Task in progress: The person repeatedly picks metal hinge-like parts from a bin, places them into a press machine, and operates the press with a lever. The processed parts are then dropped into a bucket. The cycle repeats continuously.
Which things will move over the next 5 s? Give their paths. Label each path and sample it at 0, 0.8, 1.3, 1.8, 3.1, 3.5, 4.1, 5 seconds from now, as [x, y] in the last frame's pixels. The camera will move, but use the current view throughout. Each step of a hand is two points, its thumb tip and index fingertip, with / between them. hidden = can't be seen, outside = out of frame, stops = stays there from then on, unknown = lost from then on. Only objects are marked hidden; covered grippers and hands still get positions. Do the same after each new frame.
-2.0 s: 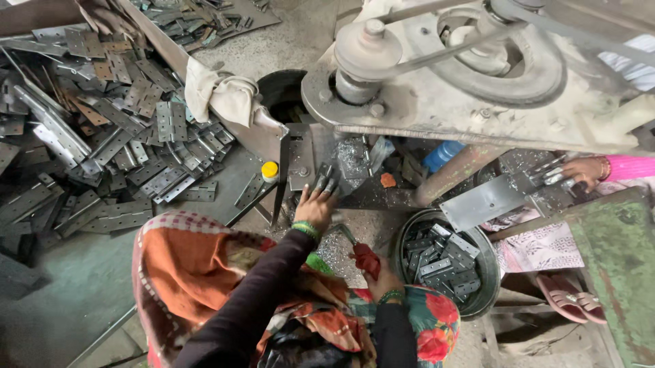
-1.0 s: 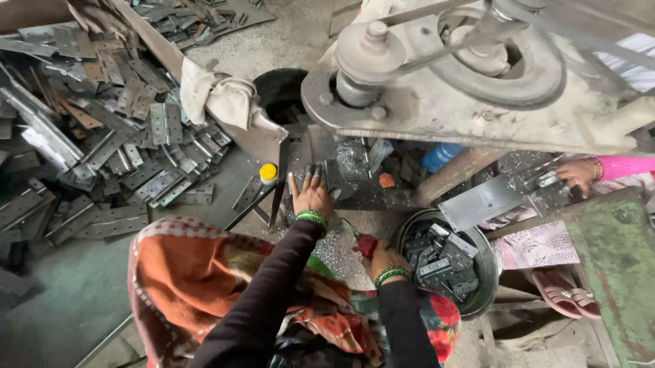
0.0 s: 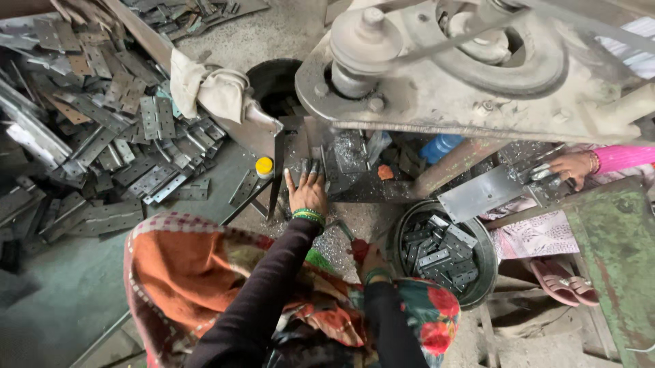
metal lever with red cloth-wrapped handle: [353, 241] [359, 233] [355, 242] [352, 244] [349, 237] [350, 238] [355, 238] [355, 228]
steel hinge: [319, 160] [317, 152] [314, 141] [315, 140] [334, 180] [313, 183] [321, 164] [319, 167]
left hand: [319, 189]/[319, 176] [317, 171]/[320, 158] [318, 163]/[319, 154] [323, 154]/[320, 140] [344, 186]/[335, 166] [315, 205]/[316, 183] [329, 185]/[322, 159] [318, 183]/[317, 175]
right hand: [353, 259]/[368, 242] [366, 255]/[382, 237] [357, 262]/[374, 246] [355, 264]/[368, 244] [356, 263]/[369, 243] [355, 263]/[368, 245] [355, 258]/[374, 243] [360, 253]/[379, 240]

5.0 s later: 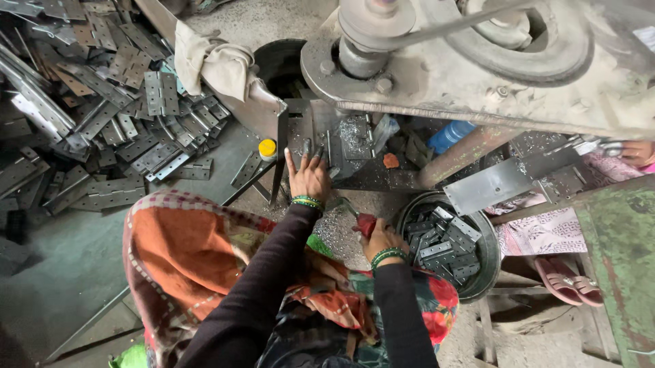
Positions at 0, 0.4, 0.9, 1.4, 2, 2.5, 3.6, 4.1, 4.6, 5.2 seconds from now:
metal lever with red cloth-wrapped handle: [358, 216] [355, 227] [352, 229] [356, 227] [356, 228] [360, 217] [360, 220] [357, 227] [354, 229] [357, 216]
steel hinge: [323, 151] [324, 151] [323, 155] [323, 150] [323, 149] [324, 141] [322, 132] stops
left hand: [322, 168]/[322, 160] [330, 172]/[326, 156] [323, 176]/[324, 159] [326, 177]/[325, 162] [333, 174]/[324, 152] [326, 168]/[326, 150] [326, 163]/[326, 142] [329, 154]/[327, 133] [322, 160]/[321, 138] [334, 161]/[323, 135]
right hand: [362, 241]/[381, 228] [355, 252]/[375, 232] [350, 256]/[374, 234] [357, 252]/[382, 243] [357, 253]/[378, 240] [364, 245]/[386, 234] [363, 248]/[387, 230] [357, 253]/[379, 234] [354, 263]/[373, 250] [362, 242]/[385, 229]

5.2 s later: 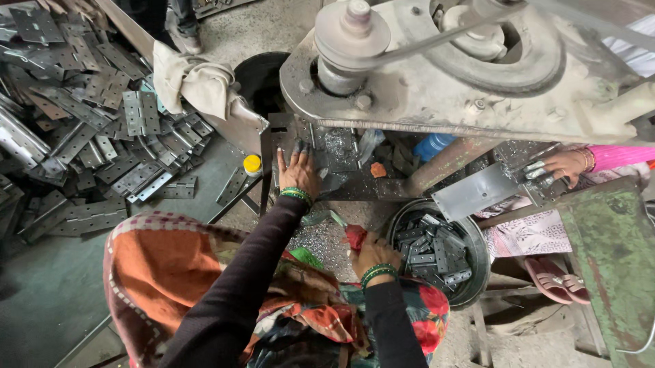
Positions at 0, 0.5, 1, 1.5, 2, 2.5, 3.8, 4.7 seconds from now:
metal lever with red cloth-wrapped handle: [346, 227] [342, 240] [343, 238] [340, 236] [347, 240] [349, 240] [342, 237] [345, 236]
steel hinge: [232, 187] [232, 187] [232, 187] [227, 184] [238, 177] [224, 170] [314, 186] [317, 187]
left hand: [320, 172]/[308, 146] [318, 174]/[308, 152] [312, 178]/[307, 146] [218, 178]/[222, 171] [239, 186]/[227, 177] [216, 170]/[213, 166] [301, 192]/[290, 174] [298, 200]/[297, 184]
right hand: [352, 253]/[374, 238] [342, 269]/[363, 249] [349, 266]/[365, 247] [349, 265]/[361, 245] [355, 267]/[369, 248] [357, 267]/[370, 249] [350, 264]/[363, 246] [354, 265]/[366, 245]

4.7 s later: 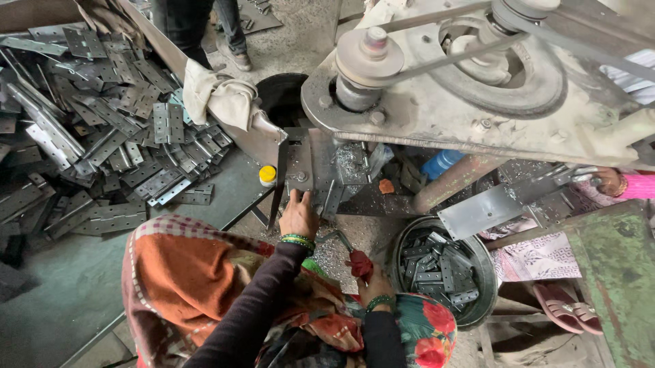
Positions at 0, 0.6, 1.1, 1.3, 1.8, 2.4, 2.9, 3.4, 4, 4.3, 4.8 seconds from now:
steel hinge: [327, 200] [330, 196] [330, 191] [327, 182] [327, 176] [322, 177] [325, 167] [323, 166] [322, 158] [320, 155] [318, 150]
left hand: [309, 213]/[309, 197] [318, 209]/[334, 186] [331, 215]/[323, 185] [335, 204]/[322, 180] [321, 199]/[322, 178] [323, 199]/[324, 185] [323, 187]/[323, 172] [320, 185]/[320, 171] [318, 173]/[323, 154] [319, 173]/[321, 158] [320, 166]/[324, 150]

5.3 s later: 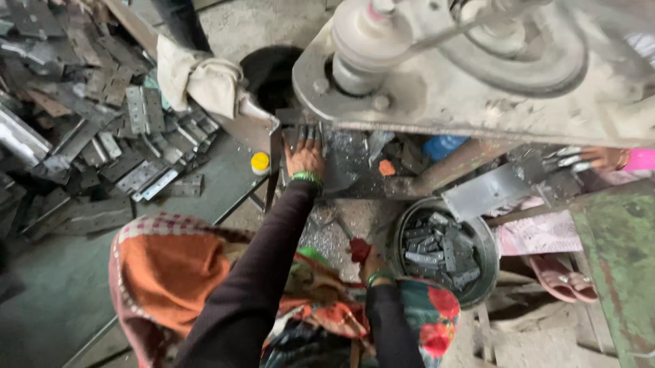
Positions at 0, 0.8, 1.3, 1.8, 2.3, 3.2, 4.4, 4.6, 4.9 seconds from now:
metal lever with red cloth-wrapped handle: [352, 239] [348, 235] [348, 233] [353, 227] [356, 226] [354, 235] stops
steel hinge: [313, 132] [328, 183] [333, 163] [316, 158] [317, 154] [316, 139] [315, 133] [314, 132] [311, 128]
left hand: [316, 146]/[317, 128] [318, 190]/[330, 178] [333, 187]/[331, 172] [317, 170]/[316, 156] [317, 175]/[317, 156] [315, 168]/[316, 147] [320, 168]/[319, 148] [318, 171]/[317, 155] [319, 164]/[317, 147]
right hand: [361, 266]/[368, 247] [354, 258]/[366, 242] [355, 261]/[368, 246] [363, 257]/[379, 239] [375, 258]/[386, 237] [364, 265]/[379, 246] [363, 264]/[375, 243] [362, 261]/[374, 243] [364, 264]/[377, 248]

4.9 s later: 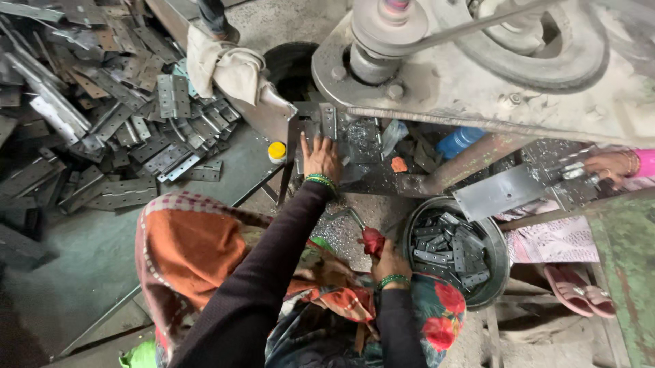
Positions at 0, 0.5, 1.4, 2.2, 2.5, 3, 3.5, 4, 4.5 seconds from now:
steel hinge: [206, 172] [206, 172] [205, 168] [223, 177] [223, 178] [239, 164] [244, 165] [236, 168] [233, 173]
left hand: [333, 158]/[332, 141] [330, 158]/[329, 139] [203, 155]/[200, 153] [238, 181]/[221, 170] [236, 182]/[220, 171] [232, 163]/[220, 153] [248, 178]/[239, 158] [240, 170]/[231, 152] [238, 169]/[222, 156]

